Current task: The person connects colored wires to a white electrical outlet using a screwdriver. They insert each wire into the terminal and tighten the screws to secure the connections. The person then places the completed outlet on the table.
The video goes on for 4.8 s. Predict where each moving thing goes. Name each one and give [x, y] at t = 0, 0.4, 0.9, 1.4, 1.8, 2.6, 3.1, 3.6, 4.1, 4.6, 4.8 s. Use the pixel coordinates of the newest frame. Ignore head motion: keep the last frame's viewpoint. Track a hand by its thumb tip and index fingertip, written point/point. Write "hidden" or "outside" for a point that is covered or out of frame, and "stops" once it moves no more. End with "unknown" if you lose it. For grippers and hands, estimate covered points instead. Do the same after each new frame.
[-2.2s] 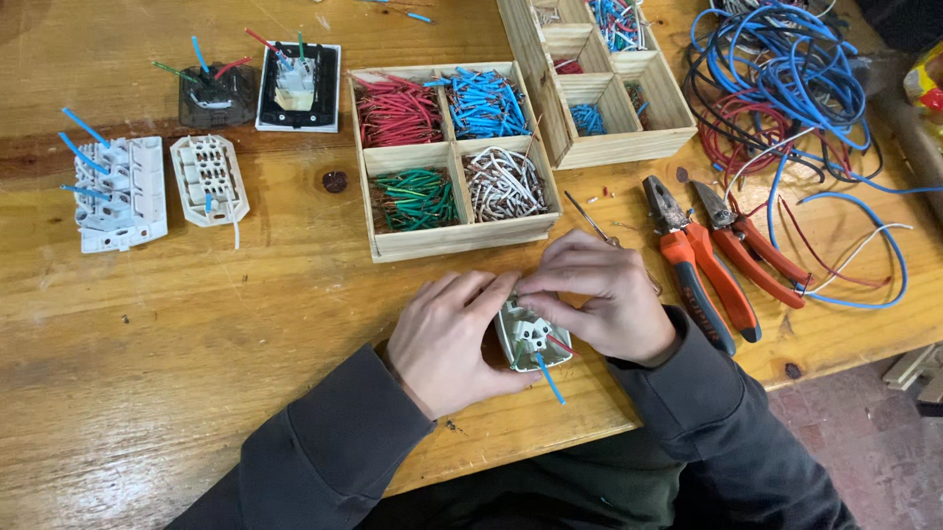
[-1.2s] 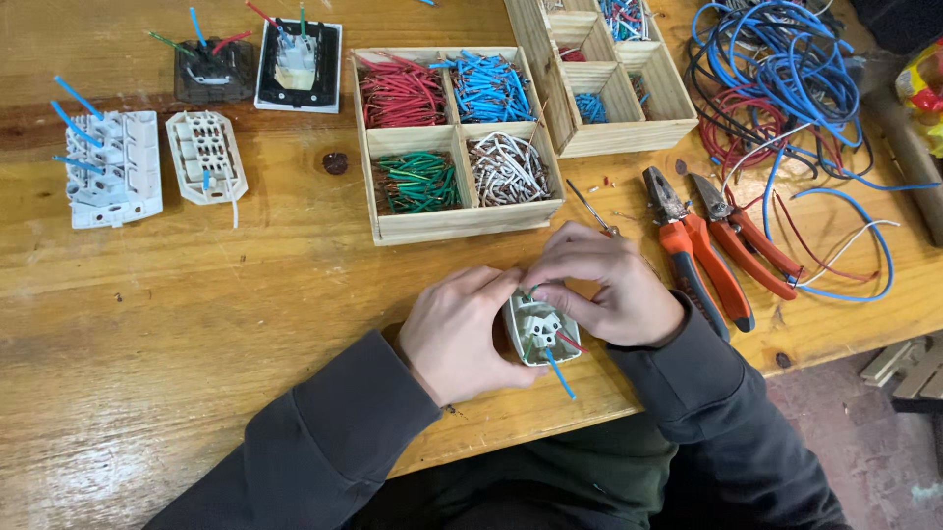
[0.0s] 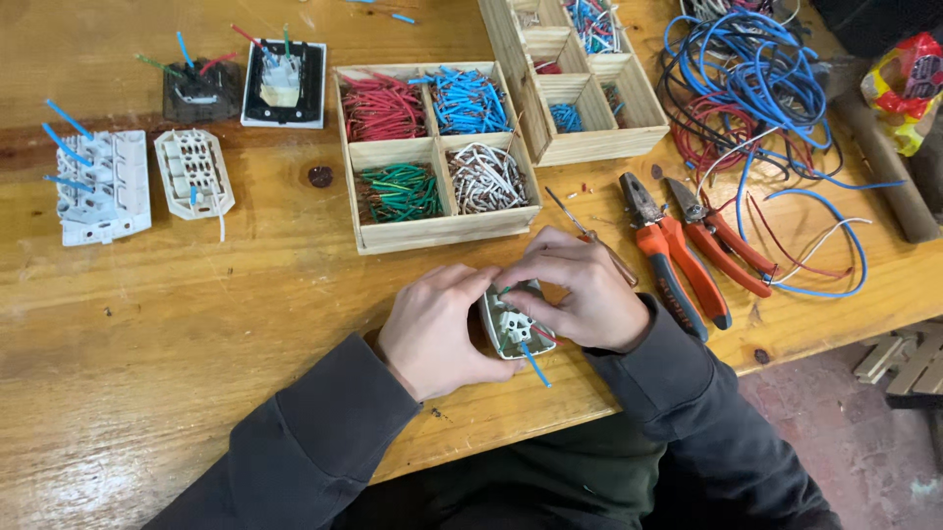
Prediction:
white switch and outlet box: [517, 321] [516, 308] [488, 321] [484, 302] [499, 309] [514, 308] stops
short white wire: hidden hidden [514, 276] [539, 232] [521, 276] [545, 278] [542, 281] [535, 282] [535, 283] [522, 268] [515, 270]
left hand: [512, 367]/[502, 274] [506, 363]/[512, 260] [480, 380]/[489, 279] [472, 354]/[479, 254] [486, 355]/[490, 257] [526, 311]/[508, 283] [517, 294]/[520, 301] [507, 298]/[512, 302] [510, 299]/[514, 298] [449, 314]/[486, 274] [475, 353]/[502, 246]
right hand: [506, 291]/[502, 283] [574, 226]/[565, 214] [552, 237]/[544, 231] [551, 243]/[529, 236] [514, 281]/[517, 279] [533, 291]/[533, 284] [527, 299]/[529, 288] [522, 297]/[521, 289] [525, 291]/[521, 289] [517, 275]/[521, 272] [513, 278]/[517, 276]

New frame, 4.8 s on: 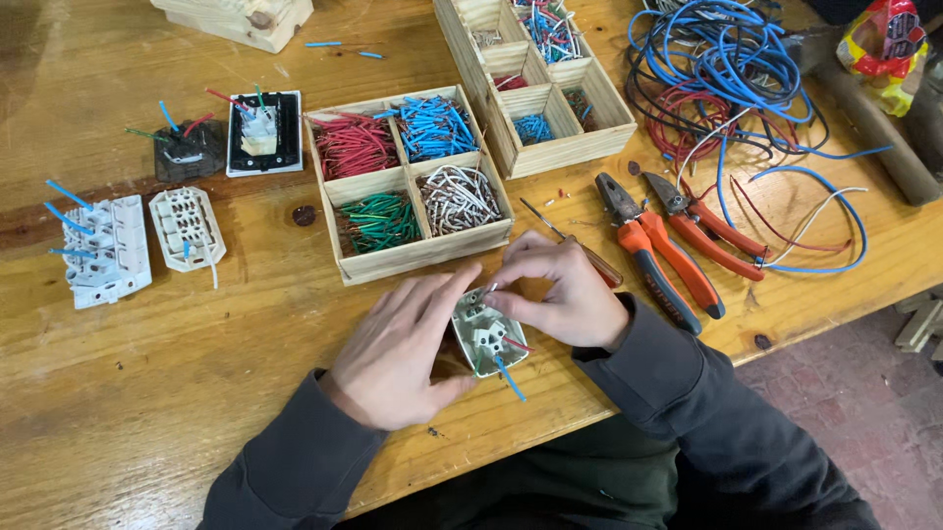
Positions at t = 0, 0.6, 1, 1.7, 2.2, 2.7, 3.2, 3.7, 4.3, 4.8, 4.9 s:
white switch and outlet box: [489, 331] [488, 330] [489, 328] [489, 327] [491, 321] [480, 289] [489, 299] [492, 305] [498, 305] stops
short white wire: [489, 290] [485, 295] [485, 296] [480, 303] [488, 289] hidden hidden hidden [493, 279] [508, 278] [508, 279]
left hand: [460, 376]/[475, 269] [478, 381]/[471, 258] [475, 378]/[470, 263] [480, 373]/[474, 282] [476, 371]/[476, 275] [471, 339]/[467, 243] [472, 346]/[482, 252] [471, 347]/[488, 260] [485, 357]/[489, 259] stops
right hand: [489, 298]/[492, 296] [486, 300]/[484, 296] [484, 297]/[482, 295] [480, 302]/[473, 306] [489, 295]/[487, 292] [501, 283]/[488, 235] [504, 313]/[486, 244] [501, 304]/[486, 258] [508, 286]/[491, 256] [497, 292]/[502, 272] [501, 290]/[497, 272]

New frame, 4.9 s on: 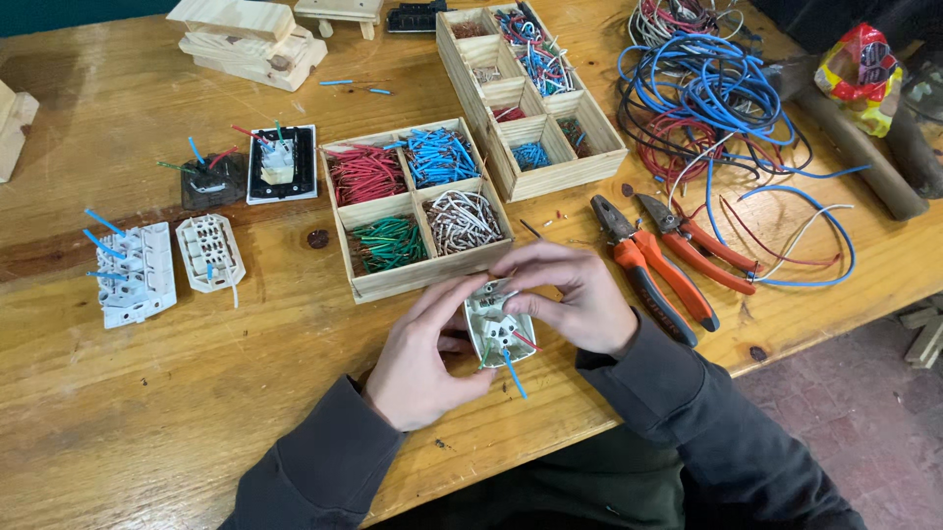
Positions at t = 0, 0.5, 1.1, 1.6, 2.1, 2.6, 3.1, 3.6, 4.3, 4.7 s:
white switch and outlet box: [500, 324] [501, 333] [505, 308] [496, 295] [493, 290] [487, 299] [489, 305] stops
short white wire: [507, 296] [496, 299] [495, 283] [487, 271] [470, 277] [446, 284] [458, 266] hidden hidden hidden
left hand: [491, 373]/[486, 278] [501, 383]/[486, 290] [506, 366]/[480, 265] [503, 350]/[461, 251] [480, 328]/[465, 283] [484, 339]/[474, 286] [468, 322]/[466, 260] [471, 322]/[481, 277] stops
right hand: [501, 307]/[497, 290] [493, 305]/[498, 307] [512, 287]/[503, 257] [506, 280]/[500, 264] [514, 295]/[515, 261] [509, 312]/[502, 244] [503, 316]/[500, 265] [506, 319]/[504, 264] [507, 312]/[503, 268] [508, 300]/[500, 270]

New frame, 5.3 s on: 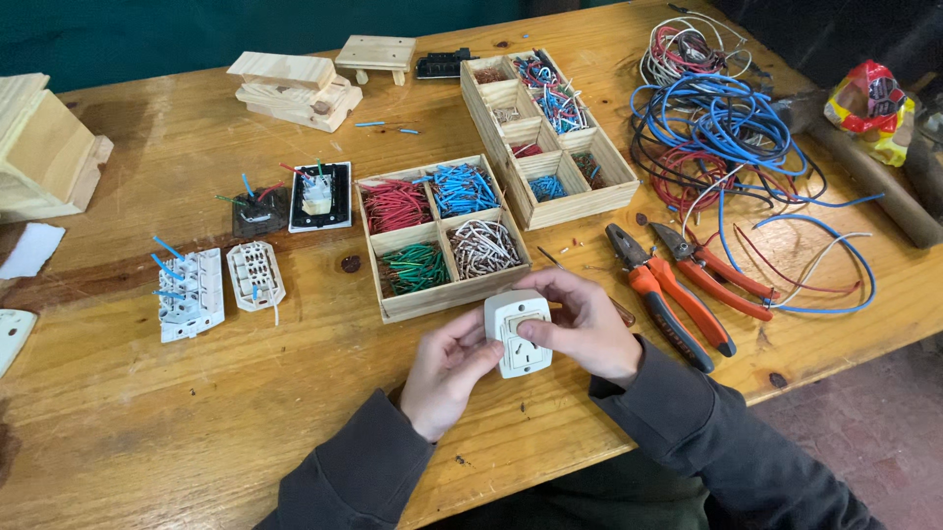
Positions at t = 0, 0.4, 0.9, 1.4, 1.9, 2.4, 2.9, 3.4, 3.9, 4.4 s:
white switch and outlet box: [519, 333] [523, 333] [502, 331] [507, 320] [504, 319] [503, 322] [470, 327] [476, 331] [473, 333] [482, 325]
short white wire: hidden hidden hidden hidden hidden [515, 307] [464, 301] [474, 315] [467, 313] [476, 307]
short green wire: hidden hidden hidden hidden [505, 303] [496, 308] [454, 301] [463, 317] [457, 318] [467, 312]
left hand: [504, 344]/[514, 305] [514, 355]/[523, 315] [483, 342]/[490, 302] [488, 332]/[477, 279] [520, 349]/[475, 288] [497, 344]/[473, 282] [433, 319]/[451, 281] [434, 306]/[457, 266] [428, 303]/[466, 275] [434, 299]/[469, 275]
right hand: [519, 329]/[515, 293] [514, 336]/[513, 293] [538, 326]/[507, 278] [518, 337]/[512, 279] [497, 347]/[509, 288] [496, 362]/[518, 290] [549, 322]/[522, 259] [500, 345]/[493, 297] [504, 346]/[492, 291] [509, 330]/[491, 281]

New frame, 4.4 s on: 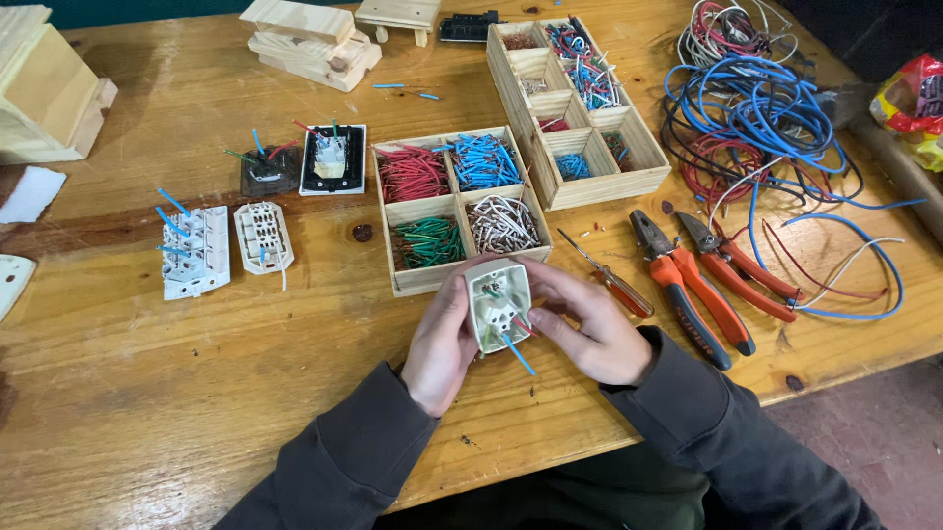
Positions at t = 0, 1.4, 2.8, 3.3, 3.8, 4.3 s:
white switch and outlet box: [500, 305] [355, 240] [318, 225] stops
short white wire: [497, 286] [344, 211] hidden hidden hidden hidden
short green wire: [488, 290] [335, 209] hidden hidden hidden hidden
left hand: [454, 275]/[490, 252] [307, 291]/[307, 334] [333, 332]/[303, 358] [385, 346]/[343, 388] [460, 369]/[469, 372] [453, 384]/[419, 407]
right hand: [530, 312]/[516, 260] [379, 283]/[314, 167] [331, 225]/[364, 220] [463, 336]/[458, 339] [513, 356]/[513, 356] [512, 368]/[504, 334]

